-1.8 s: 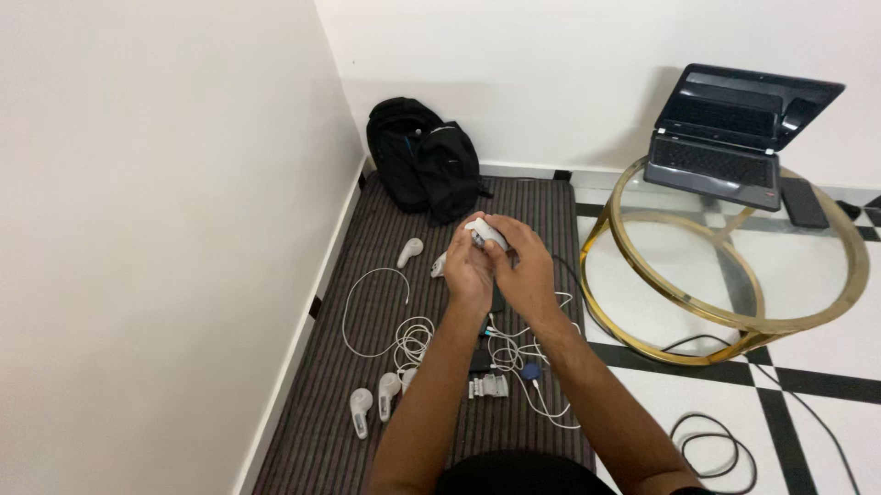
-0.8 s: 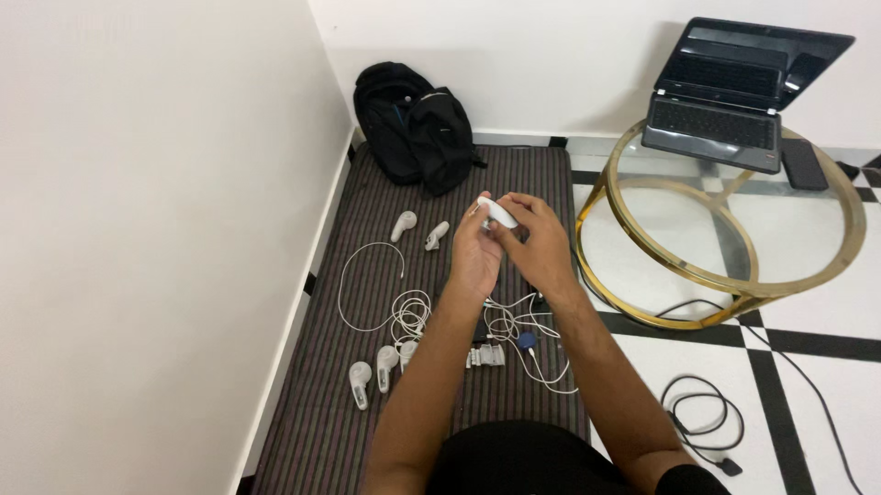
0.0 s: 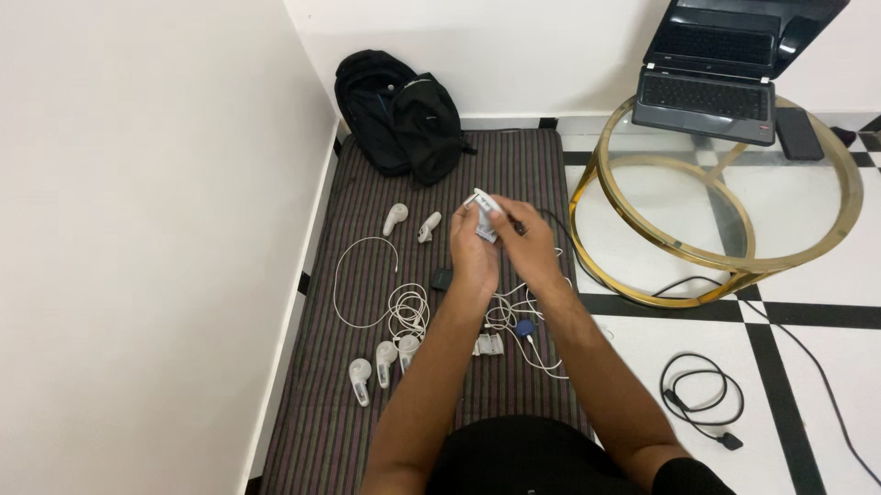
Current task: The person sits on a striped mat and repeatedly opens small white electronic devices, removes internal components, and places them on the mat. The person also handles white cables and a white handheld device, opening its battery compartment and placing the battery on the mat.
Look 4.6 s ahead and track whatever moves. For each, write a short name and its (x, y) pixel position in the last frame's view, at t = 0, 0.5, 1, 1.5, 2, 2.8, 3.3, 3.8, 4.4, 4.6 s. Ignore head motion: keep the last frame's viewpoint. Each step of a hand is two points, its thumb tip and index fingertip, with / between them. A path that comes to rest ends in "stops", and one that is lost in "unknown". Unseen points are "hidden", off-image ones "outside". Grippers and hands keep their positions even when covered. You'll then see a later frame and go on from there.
white battery holder: (485, 209) (489, 206) (480, 209) (468, 215) stops
left hand: (469, 207)/(477, 199) (479, 202)/(488, 197) (469, 201)/(481, 199) (458, 210)/(467, 211) (460, 206)/(473, 185) (462, 192)/(486, 181) stops
right hand: (493, 214)/(490, 197) (495, 210)/(496, 185) (481, 222)/(484, 188) (472, 230)/(470, 198) (478, 221)/(477, 194) (474, 244)/(473, 194) (472, 248)/(475, 196) (474, 231)/(470, 189) (471, 244)/(470, 196) (467, 242)/(469, 195)

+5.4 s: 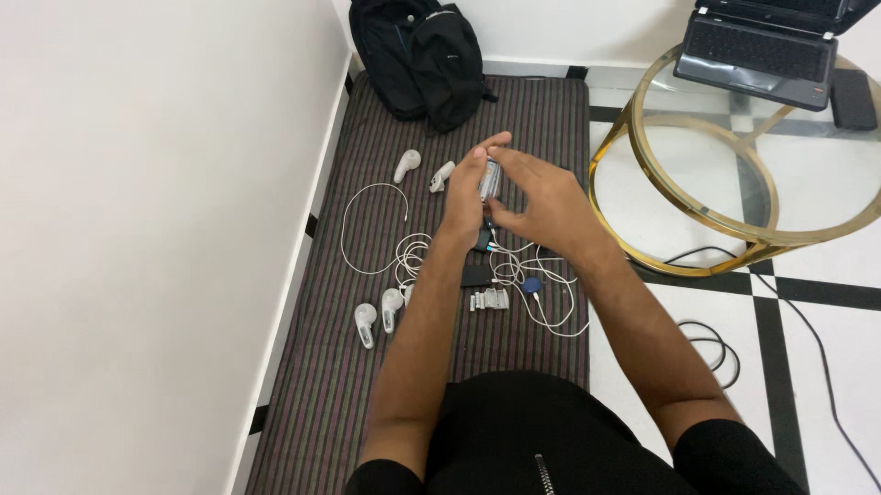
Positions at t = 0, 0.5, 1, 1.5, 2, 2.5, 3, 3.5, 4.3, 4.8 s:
white battery holder: (489, 179) (489, 182) (487, 185) (485, 180) (484, 183) (479, 180) (472, 172) (471, 167) (476, 168) (476, 173)
white AA battery: hidden hidden hidden (489, 181) (489, 187) (484, 187) (483, 187) (501, 183) (499, 183) (517, 179)
left hand: (480, 151)/(508, 140) (481, 150)/(512, 141) (479, 153)/(510, 142) (475, 154)/(505, 141) (472, 153)/(504, 144) (466, 149)/(498, 139) (471, 169)/(482, 137) (492, 186)/(470, 137) (480, 176)/(478, 133) (457, 165)/(485, 141)
right hand: (493, 205)/(494, 152) (492, 201)/(492, 147) (497, 203)/(492, 149) (496, 202)/(490, 152) (491, 203)/(478, 158) (493, 195)/(478, 164) (483, 202)/(480, 179) (510, 192)/(519, 173) (520, 181)/(520, 157) (536, 173)/(528, 157)

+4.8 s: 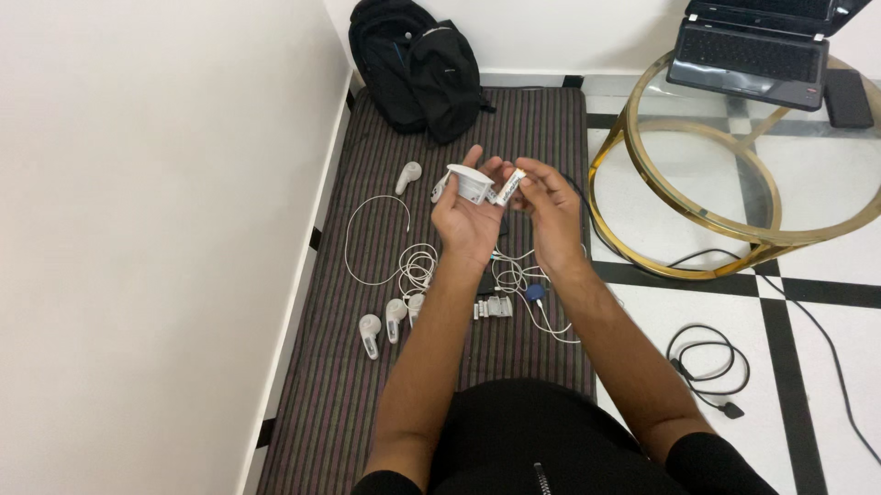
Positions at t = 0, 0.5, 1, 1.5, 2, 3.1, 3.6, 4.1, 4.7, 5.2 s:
white battery holder: (469, 183) (465, 185) (464, 181) (490, 177) (532, 180) (514, 233) (496, 256) (500, 278) stops
white AA battery: (491, 197) (490, 195) (495, 202) (500, 210) (517, 224) (480, 253) (461, 265) (461, 282) stops
white AA battery: (509, 187) (497, 201) (483, 192) (504, 211) (524, 220) (484, 254) (464, 264) (463, 281) stops
left hand: (450, 176)/(477, 151) (453, 184)/(485, 161) (465, 184)/(494, 162) (500, 179)/(512, 190) (527, 184)/(560, 205) (484, 245)/(485, 240) (472, 271)/(469, 263) (465, 288)/(462, 279) stops
right hand: (528, 181)/(520, 165) (503, 191)/(499, 175) (487, 205)/(496, 163) (511, 173)/(514, 150) (550, 174)/(546, 168) (518, 238)/(520, 231) (498, 264)/(499, 262) (503, 286)/(505, 288) stops

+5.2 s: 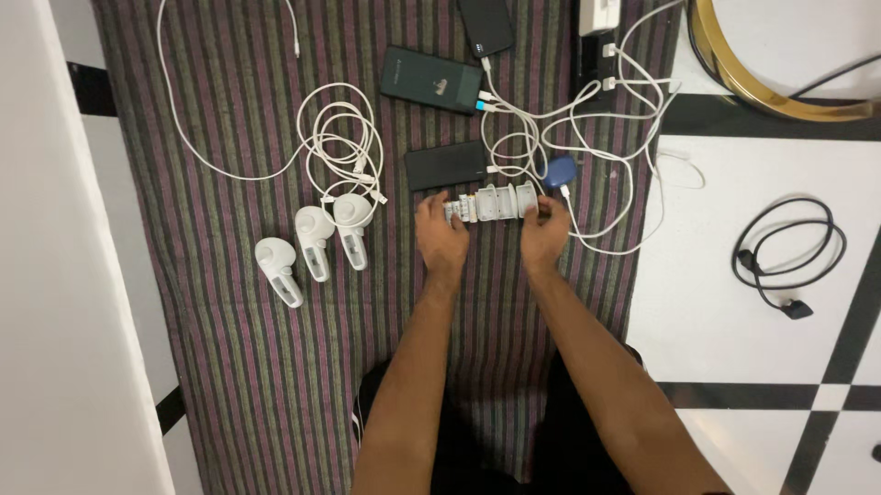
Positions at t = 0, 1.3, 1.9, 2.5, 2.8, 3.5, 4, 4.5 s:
white battery holder: (526, 199) (544, 220) stops
white AA battery: (449, 210) (458, 239) stops
white AA battery: (456, 209) (466, 237) stops
white VR controller: outside outside outside outside outside (372, 63) (394, 130) (400, 225)
left hand: (453, 216)/(442, 193) (386, 167)/(352, 113) (397, 183)/(358, 125) (400, 178)/(354, 113) (395, 175)/(347, 109) (395, 174)/(349, 109) (420, 170)/(367, 95) (468, 220)/(406, 166)
right hand: (531, 203)/(541, 196) (401, 181)/(382, 148) (373, 112)/(381, 98) (353, 3)/outside outside (380, 77)/(384, 70) (399, 123)/(400, 118) (452, 204)/(437, 164)

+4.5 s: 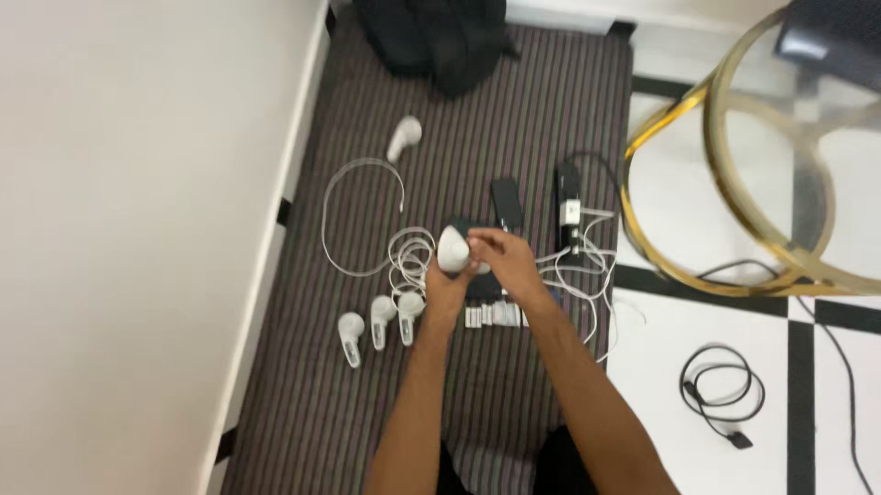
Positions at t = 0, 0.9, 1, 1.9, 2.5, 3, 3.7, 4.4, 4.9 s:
white VR controller: (454, 250) (540, 312) (551, 321) (633, 443) (644, 468) (660, 458) (660, 459) (591, 406) (522, 342)
left hand: (479, 259)/(457, 237) (507, 329)/(501, 262) (542, 324)/(525, 264) (626, 403)/(602, 319) (640, 425)/(611, 347) (649, 415)/(622, 343) (650, 421)/(625, 341) (604, 429)/(504, 296) (501, 323)/(520, 268)
right hand: (474, 241)/(471, 233) (579, 264)/(594, 204) (592, 276)/(606, 205) (679, 397)/(657, 294) (687, 404)/(662, 307) (703, 399)/(683, 300) (705, 402)/(682, 281) (658, 349)/(674, 302) (585, 372)/(537, 307)

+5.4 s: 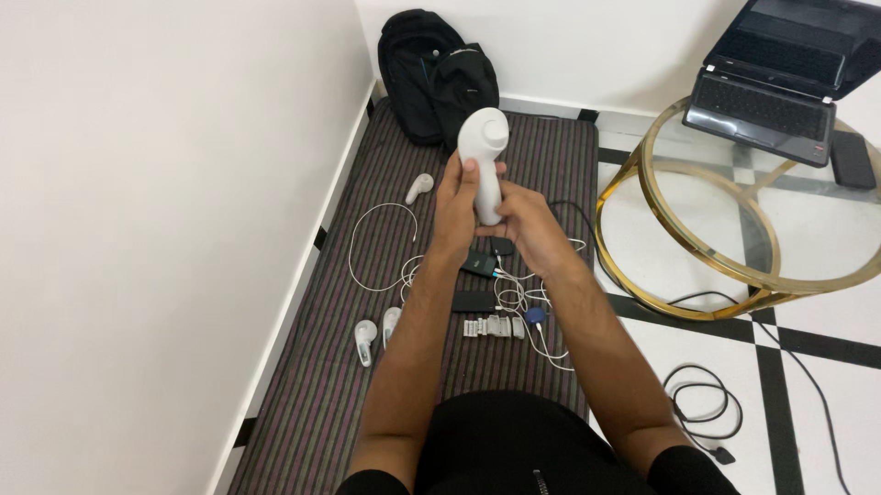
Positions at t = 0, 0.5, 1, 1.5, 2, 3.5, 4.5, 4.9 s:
white battery holder: hidden hidden hidden (485, 184) (485, 186) (487, 191) (506, 186) (511, 189)
left hand: (468, 159)/(486, 146) (462, 160)/(480, 143) (453, 165)/(465, 141) (471, 161)/(466, 130) (468, 153)/(466, 131) (451, 171)/(469, 164) (487, 183)/(475, 162) (477, 182)/(469, 163)
right hand: (501, 203)/(474, 189) (495, 200)/(471, 184) (485, 201)/(459, 180) (483, 195)/(468, 185) (481, 200)/(485, 179) (489, 198)/(486, 190) (497, 198)/(513, 178) (499, 202)/(517, 186)

